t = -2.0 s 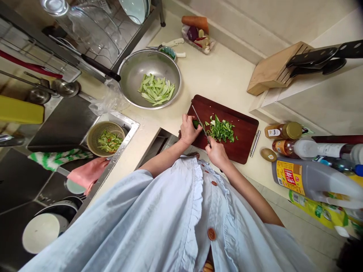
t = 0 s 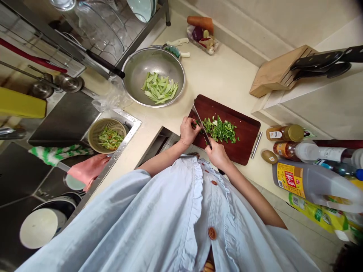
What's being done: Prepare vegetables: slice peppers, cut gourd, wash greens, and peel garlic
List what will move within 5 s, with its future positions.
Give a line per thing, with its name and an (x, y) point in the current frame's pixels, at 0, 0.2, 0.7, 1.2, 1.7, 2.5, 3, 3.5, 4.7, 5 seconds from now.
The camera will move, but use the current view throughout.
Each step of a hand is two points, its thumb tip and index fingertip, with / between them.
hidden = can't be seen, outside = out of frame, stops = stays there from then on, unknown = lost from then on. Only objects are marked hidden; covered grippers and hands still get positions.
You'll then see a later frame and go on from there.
cleaver with black handle: (202, 127) (202, 124) (197, 122) (206, 133) (209, 129) (208, 131) (206, 128) (206, 122) stops
right hand: (208, 146)/(204, 140) (206, 141)/(202, 136) (204, 142)/(200, 137) (213, 150)/(208, 147) (212, 144)/(208, 144) (212, 147)/(208, 144) (211, 146)/(207, 145) (208, 140)/(205, 140) stops

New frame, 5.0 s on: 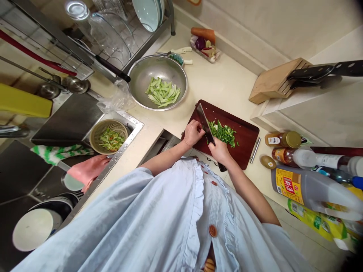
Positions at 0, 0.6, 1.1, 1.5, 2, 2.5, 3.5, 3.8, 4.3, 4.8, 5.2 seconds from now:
cleaver with black handle: (206, 125) (214, 129) (208, 133) (208, 130) (249, 159) (232, 150) (94, 135) (111, 130) (228, 153) (238, 161) (197, 134)
pile of sliced green pepper: (223, 134) (223, 134) (223, 134) (223, 134) (230, 137) (236, 136) (97, 132) (108, 139) stops
left hand: (201, 129)/(200, 130) (203, 127)/(204, 127) (203, 128)/(202, 129) (202, 128)/(202, 129) (229, 146)/(224, 121) (241, 143)/(241, 134) (97, 130)/(92, 127) (84, 131)/(90, 130) (199, 140)/(207, 140) (219, 136)/(226, 129) (198, 131)/(203, 123)
right hand: (212, 146)/(208, 144) (215, 147)/(211, 145) (212, 151)/(209, 146) (210, 148)/(211, 149) (243, 170)/(246, 175) (230, 162)/(233, 165) (104, 147)/(109, 144) (119, 145)/(130, 145) (219, 169)/(222, 173) (229, 173)/(231, 178) (194, 154)/(200, 156)

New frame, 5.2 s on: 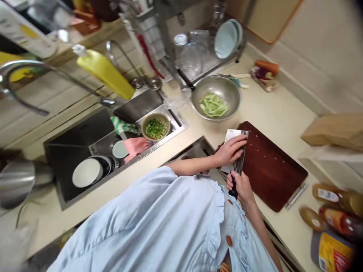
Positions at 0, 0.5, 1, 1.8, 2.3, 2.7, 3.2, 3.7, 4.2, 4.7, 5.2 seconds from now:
cleaver with black handle: (237, 151) (155, 117) (175, 112) (151, 127) (216, 142) (272, 167) (265, 164) (263, 163) (264, 163) (286, 177) (273, 172)
bunch of pale green gourd strips: (214, 105) (214, 105) (214, 105) (214, 105) (214, 105) (214, 105) (214, 109) (215, 107) (214, 81) (263, 155) (261, 158)
left hand: (240, 149)/(247, 143) (146, 117)/(148, 116) (166, 120)/(163, 116) (161, 138)/(159, 117) (169, 113)/(170, 113) (208, 122)/(214, 122) (217, 122)/(219, 97) (215, 114)/(218, 105) (217, 89)/(218, 84) (256, 157)/(261, 152) (255, 165)/(262, 149)
right hand: (229, 169)/(233, 174) (162, 132)/(164, 134) (176, 128)/(182, 130) (168, 128)/(168, 128) (232, 161)/(233, 156) (274, 188)/(278, 185) (264, 182)/(269, 181) (261, 181)/(266, 180) (261, 181)/(265, 179) (272, 190)/(271, 186) (266, 188)/(266, 182)

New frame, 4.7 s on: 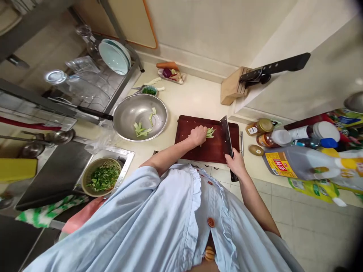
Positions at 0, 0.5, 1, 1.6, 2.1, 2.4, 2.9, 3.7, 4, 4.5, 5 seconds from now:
cleaver with black handle: (227, 138) (220, 141) (229, 141) (222, 143) (217, 139) (212, 138) (210, 138) (212, 131) (213, 136) (209, 140) (212, 141)
bunch of pale green gourd strips: (208, 133) (208, 136) (208, 138) (206, 134) (205, 134) (203, 136) (203, 137) (198, 136) (201, 135) stops
left hand: (204, 138)/(205, 132) (208, 144)/(205, 129) (210, 146)/(209, 124) (205, 144)/(205, 124) (204, 142)/(205, 126) (201, 131)/(202, 128) (201, 130)/(202, 132) (197, 127)/(198, 127) (202, 149)/(198, 129) (197, 146)/(198, 128) (198, 143)/(196, 134)
right hand: (226, 154)/(225, 151) (223, 156)/(221, 150) (229, 157)/(227, 153) (222, 160)/(220, 156) (219, 156)/(218, 150) (216, 155)/(214, 149) (214, 155)/(213, 152) (213, 148)/(211, 146) (215, 154)/(213, 151) (211, 157)/(208, 152) (213, 159)/(211, 154)

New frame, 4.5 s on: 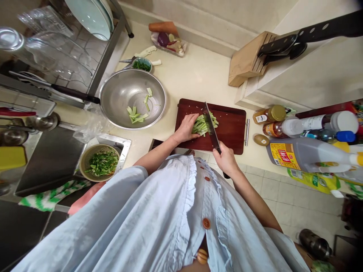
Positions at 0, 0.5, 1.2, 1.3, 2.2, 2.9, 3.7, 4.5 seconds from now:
cleaver with black handle: (213, 129) (216, 131) (208, 127) (204, 121) (219, 128) (211, 134) (199, 130) (199, 139)
left hand: (199, 134)/(201, 114) (200, 132)/(198, 122) (199, 121)/(200, 122) (199, 121)/(200, 122) (195, 131)/(194, 132) (193, 131)/(193, 128) (194, 129)/(193, 129) (187, 133)/(187, 133)
right hand: (214, 149)/(211, 142) (217, 150)/(214, 144) (212, 145)/(210, 143) (209, 140)/(206, 138) (219, 149)/(217, 144) (215, 154)/(212, 148) (208, 148)/(204, 145) (211, 158)/(206, 154)

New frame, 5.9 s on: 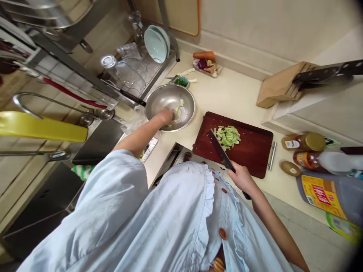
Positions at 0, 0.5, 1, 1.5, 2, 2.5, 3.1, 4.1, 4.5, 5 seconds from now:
cleaver with black handle: (222, 151) (230, 148) (230, 148) (227, 148) (221, 150) (218, 145) (226, 153) (227, 155) (225, 160) (228, 152)
small bunch of pale green gourd strips: (171, 117) (183, 104) (214, 140) (212, 141) stops
left hand: (175, 125)/(172, 115) (186, 112)/(188, 107) (216, 147)/(217, 130) (214, 147)/(213, 137) (209, 143)/(210, 143) (211, 142)/(210, 144) (207, 147)/(208, 146) (208, 149)/(208, 149) (208, 148)/(208, 150) (208, 142)/(208, 141)
right hand: (229, 169)/(224, 166) (234, 168)/(231, 166) (231, 167)/(227, 164) (231, 167)/(227, 162) (229, 172)/(224, 165) (224, 164)/(221, 160) (234, 174)/(229, 168) (237, 174)/(231, 167) (237, 177)/(229, 172) (235, 172)/(231, 169)

